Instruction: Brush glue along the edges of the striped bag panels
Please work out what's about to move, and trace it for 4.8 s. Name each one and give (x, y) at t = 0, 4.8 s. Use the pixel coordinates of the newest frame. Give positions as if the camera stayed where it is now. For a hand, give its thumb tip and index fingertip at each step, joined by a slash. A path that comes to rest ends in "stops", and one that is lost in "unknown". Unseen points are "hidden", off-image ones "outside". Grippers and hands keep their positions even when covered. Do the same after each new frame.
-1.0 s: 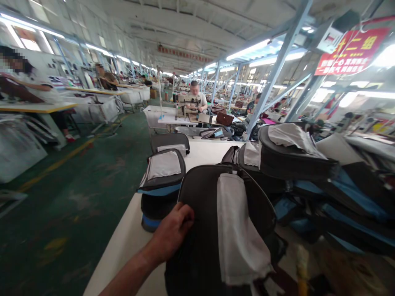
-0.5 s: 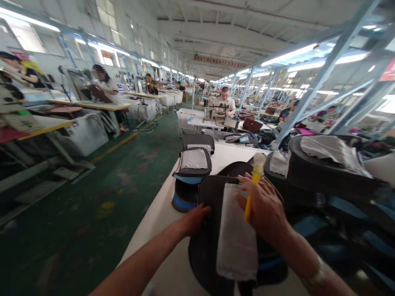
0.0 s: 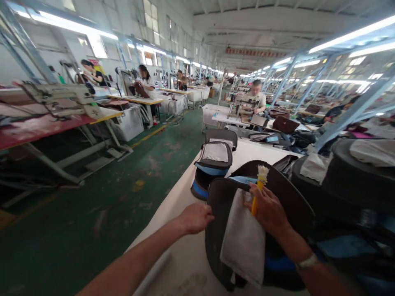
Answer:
yellow-handled glue brush: (258, 189) outside
black bag panels with white lining: (244, 230) (227, 154)
left hand: (213, 219)/(210, 223) outside/(248, 295)
right hand: (248, 202)/(250, 189) outside

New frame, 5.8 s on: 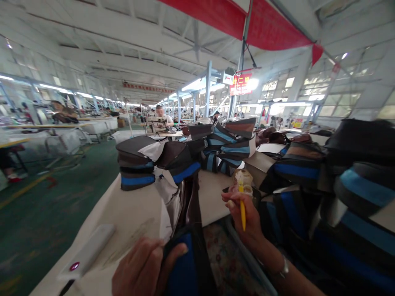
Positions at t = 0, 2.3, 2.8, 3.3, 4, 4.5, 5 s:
yellow-handled glue brush: (242, 206) (257, 185) (263, 167) (239, 164) (242, 163) (240, 163) (244, 152)
bundle of black blue-striped bag panels: (184, 251) (215, 191) (219, 188) (223, 190) stops
left hand: (182, 241)/(169, 246) (210, 184)/(206, 181) (215, 180)/(214, 176) (221, 182)/(222, 181) (222, 186)/(224, 182) (225, 194)/(231, 187) (215, 189)/(217, 183)
right hand: (230, 203)/(230, 199) (252, 185)/(251, 186) (255, 165)/(255, 170) (235, 167)/(235, 168) (240, 165)/(241, 168) (234, 166)/(242, 171) (238, 155)/(240, 159)

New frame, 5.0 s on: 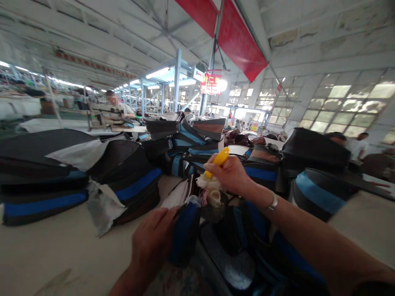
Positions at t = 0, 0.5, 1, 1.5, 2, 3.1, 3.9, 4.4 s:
yellow-handled glue brush: (214, 165) (174, 198) (182, 181) (161, 199) (209, 176) (165, 213) (140, 216) (157, 216)
bundle of black blue-striped bag panels: (184, 224) (160, 238) (161, 229) (161, 235) (132, 244) (89, 265) (90, 263) (84, 265)
left hand: (174, 219)/(178, 210) (148, 229)/(144, 213) (147, 214)/(148, 206) (146, 215)/(147, 208) (79, 228)/(80, 221) (121, 259)/(113, 239) (104, 277)/(102, 253) (106, 280)/(111, 254)
right hand: (207, 170)/(210, 176) (181, 190)/(179, 195) (181, 175)/(178, 180) (159, 201)/(155, 203) (211, 173)/(209, 177) (167, 204)/(170, 208) (135, 206)/(141, 210) (144, 220)/(147, 223)

